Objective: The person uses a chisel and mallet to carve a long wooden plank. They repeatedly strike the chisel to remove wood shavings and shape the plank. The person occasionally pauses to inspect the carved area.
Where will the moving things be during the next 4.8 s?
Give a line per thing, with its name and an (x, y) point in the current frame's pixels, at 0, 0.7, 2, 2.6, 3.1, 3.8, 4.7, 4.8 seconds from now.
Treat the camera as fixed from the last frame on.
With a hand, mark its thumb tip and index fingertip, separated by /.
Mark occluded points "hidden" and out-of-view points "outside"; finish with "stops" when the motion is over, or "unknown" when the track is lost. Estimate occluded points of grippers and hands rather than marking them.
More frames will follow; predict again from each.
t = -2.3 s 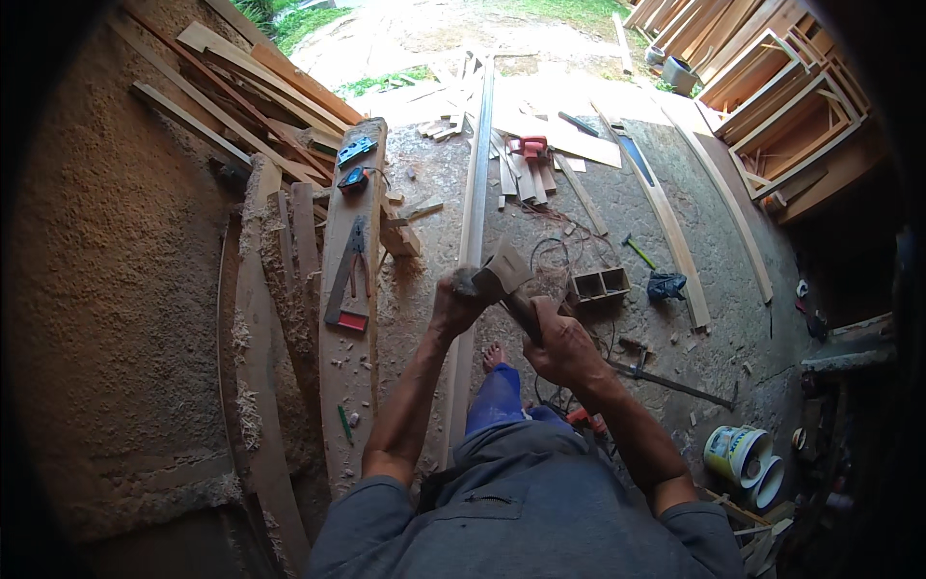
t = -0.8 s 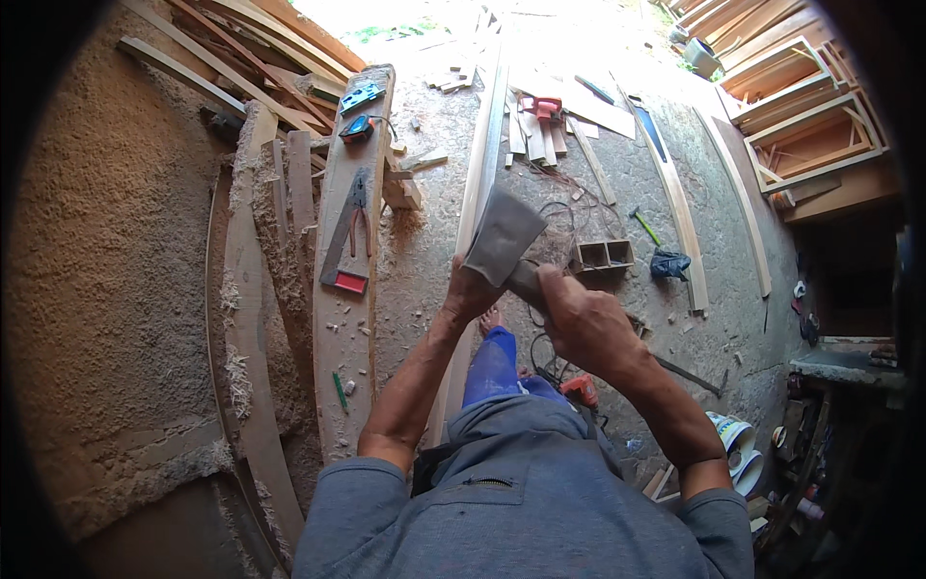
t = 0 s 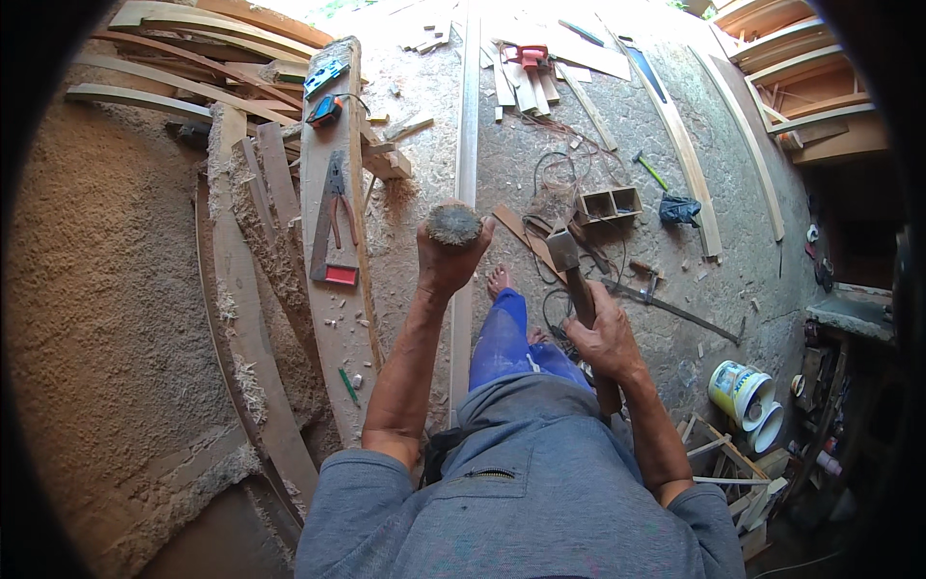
hatchet with wooden handle: (582, 301) (762, 260) (597, 285) (574, 171) (547, 84) (578, 215) (607, 278) (600, 278)
chisel with mushroomed wooden handle: (454, 229) (462, 237) (497, 298) (474, 175) (475, 179) (470, 177) (454, 156) (455, 152)
left hand: (493, 227)/(477, 229) (494, 235)/(479, 229) (521, 259)/(509, 262) (496, 154)/(496, 160) (500, 152)/(495, 164) (492, 152)/(487, 161) (489, 138)/(480, 147) (485, 130)/(478, 139)
right hand: (570, 322)/(579, 290) (607, 241)/(644, 185) (584, 303)/(589, 287) (564, 190)/(566, 161) (537, 101)/(538, 87) (563, 233)/(562, 205) (590, 285)/(592, 268) (585, 288)/(587, 269)

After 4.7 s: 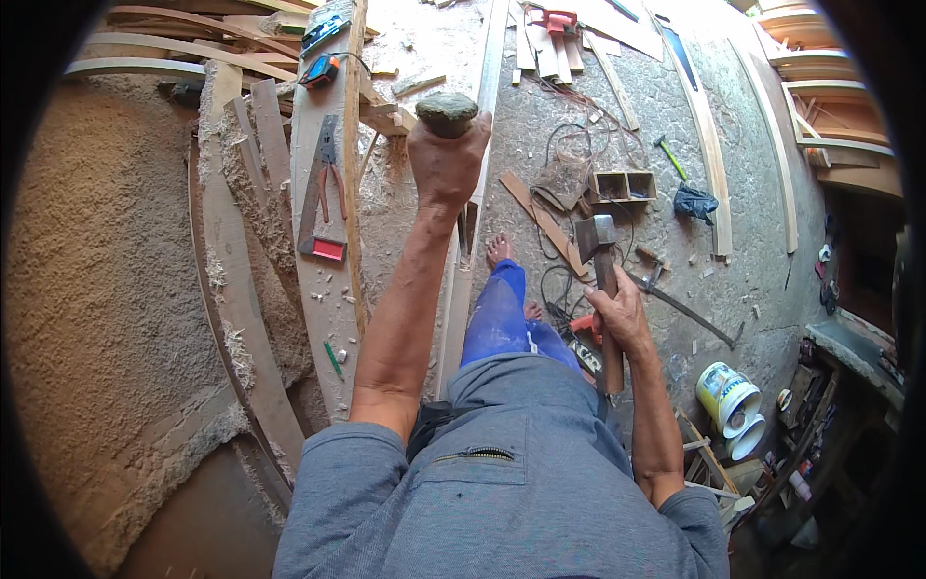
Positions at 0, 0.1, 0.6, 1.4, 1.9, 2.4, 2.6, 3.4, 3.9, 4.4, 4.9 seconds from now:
hatchet with wooden handle: (606, 287) (599, 285) (594, 288) (566, 171) (616, 265) (405, 234) (351, 282) (339, 285) stops
chisel with mushroomed wooden handle: (450, 138) (451, 133) (465, 159) (475, 176) (416, 183) (434, 358) (432, 360) hidden hidden hidden hidden
left hand: (493, 119)/(482, 129) (488, 110)/(479, 121) (496, 140)/(484, 141) (506, 147)/(496, 153) (474, 166)/(454, 175) (477, 335)/(451, 315) (474, 331)/(450, 317) (511, 233)/(498, 200) (543, 224)/(533, 194) (544, 232)/(532, 195) (535, 282)/(519, 257)
right hand: (587, 289)/(593, 269) (582, 291)/(587, 269) (579, 297)/(584, 280) (562, 186)/(561, 161) (598, 266)/(608, 234) (422, 252)/(392, 229) (368, 292)/(340, 284) (452, 223)/(444, 200) (487, 214)/(472, 190) (486, 224)/(473, 202) (474, 298)/(476, 293)

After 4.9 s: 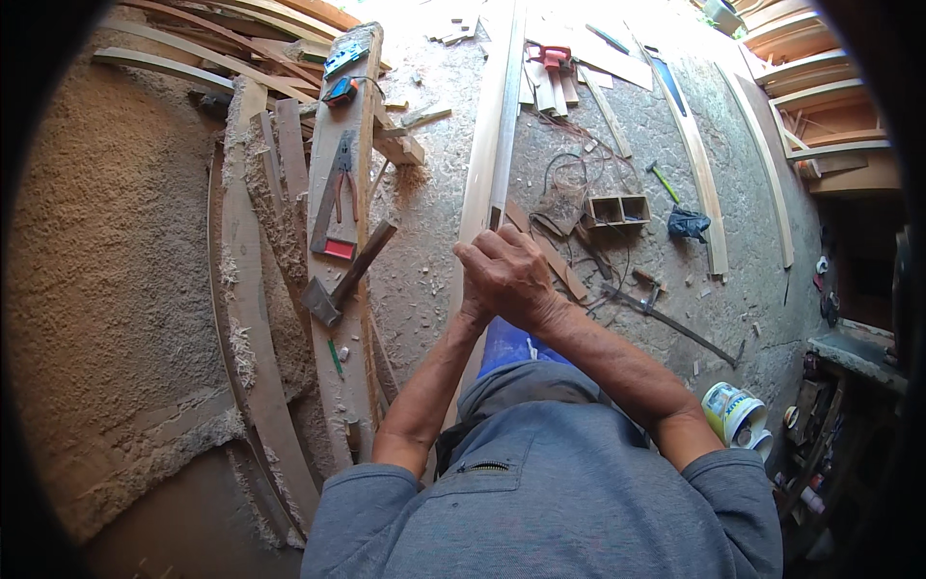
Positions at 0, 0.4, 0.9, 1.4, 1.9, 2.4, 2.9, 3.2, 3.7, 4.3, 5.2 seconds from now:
chisel with mushroomed wooden handle: hidden hidden hidden (482, 304) (488, 275) (526, 177) (530, 201) (482, 247) (510, 156) (504, 181) (494, 160)
left hand: (529, 276)/(515, 253) (525, 278)/(511, 270) (514, 295)/(504, 292) (504, 306)/(490, 302) (513, 281)/(509, 263) (531, 202)/(521, 151) (485, 327)/(456, 299) (481, 327)/(457, 300) (483, 326)/(458, 298) (489, 329)/(465, 301) (478, 325)/(457, 298)
right hand: (472, 278)/(474, 271) (475, 278)/(475, 270) (461, 296)/(455, 277) (455, 348)/(445, 329) (465, 342)/(455, 319) (502, 192)/(524, 133) (500, 208)/(530, 176) (454, 234)/(476, 207) (483, 129)/(510, 110) (487, 148)/(497, 151) (468, 139)/(480, 131)

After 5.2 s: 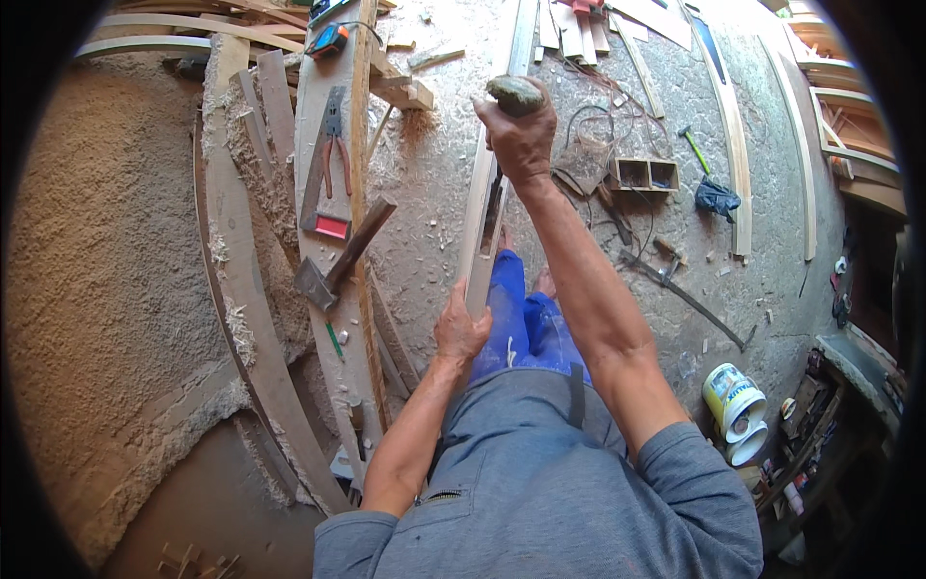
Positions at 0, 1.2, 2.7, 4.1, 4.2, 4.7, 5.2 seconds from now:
hatchet with wooden handle: (342, 262) (349, 283) (629, 242) (552, 98) (581, 68) (602, 129) (591, 161)
chisel with mushroomed wooden handle: (509, 130) (278, 373) (465, 116) (484, 155) (486, 153) (494, 253) (479, 151)
left hand: (486, 310)/(464, 279) (289, 357)/(275, 340) (505, 98)/(498, 108) (516, 129)/(510, 126) (518, 128)/(511, 126) (534, 231)/(514, 225) (515, 123)/(508, 125)
right hand: (477, 104)/(493, 94) (390, 268)/(378, 262) (610, 241)/(616, 229) (581, 109)/(571, 83) (589, 88)/(579, 63) (595, 154)/(590, 113) (572, 184)/(575, 149)

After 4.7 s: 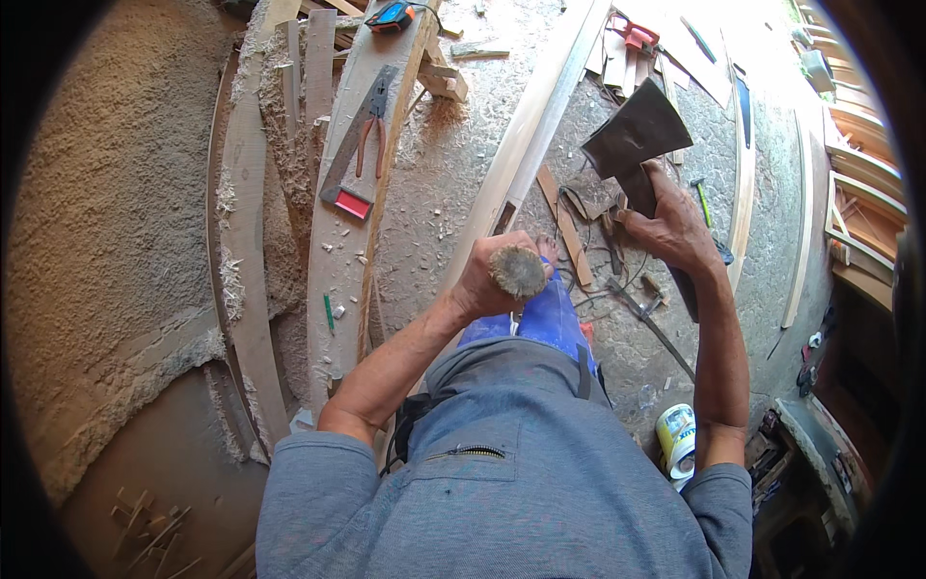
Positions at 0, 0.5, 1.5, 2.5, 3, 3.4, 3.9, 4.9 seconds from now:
hatchet with wooden handle: (644, 191) (625, 213) (586, 140) (580, 310) (751, 559) (559, 297) (596, 329) (529, 320)
chisel with mushroomed wooden handle: (515, 271) (522, 170) (519, 170) (477, 252) (492, 250) (489, 195) (446, 239) (480, 244)
left hand: (556, 260)/(540, 251) (562, 154)/(555, 153) (559, 158)/(549, 155) (521, 261)/(504, 255) (525, 260)/(514, 251) (530, 214)/(519, 211) (496, 246)/(478, 239) (512, 242)/(518, 217)
right hand: (629, 208)/(633, 167) (600, 226)/(609, 193) (605, 167)/(597, 135) (560, 319)/(576, 287) (717, 514)/(762, 475) (544, 328)/(567, 302) (568, 334)/(585, 311) (538, 359)/(542, 324)

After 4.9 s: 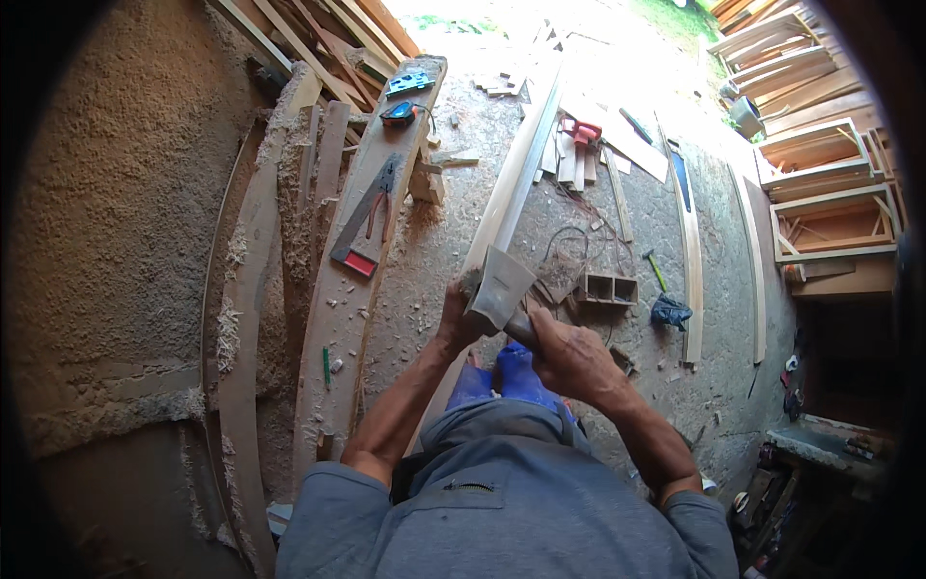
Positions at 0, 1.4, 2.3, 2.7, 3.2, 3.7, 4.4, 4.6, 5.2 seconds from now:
hatchet with wooden handle: (521, 321) (604, 346) (551, 336) (534, 316) (527, 311) (584, 324) (582, 345) (584, 344) (590, 346)
chisel with mushroomed wooden handle: (470, 287) (478, 323) (452, 277) (451, 295) (455, 299) (486, 343) (495, 215) (494, 227) (453, 175)
left hand: (497, 281)/(500, 263) (505, 323)/(496, 315) (486, 276)/(473, 276) (484, 294)/(471, 293) (486, 301)/(482, 292) (516, 333)/(504, 329) (518, 200)/(513, 213) (516, 216)/(513, 220) (493, 172)/(482, 176)
right hand: (533, 356)/(532, 322) (559, 342)/(570, 316) (536, 350)/(548, 327) (531, 338)/(538, 304) (528, 337)/(536, 311) (565, 334)/(576, 312) (568, 354)/(571, 336) (570, 350)/(574, 333) (574, 347)/(580, 338)

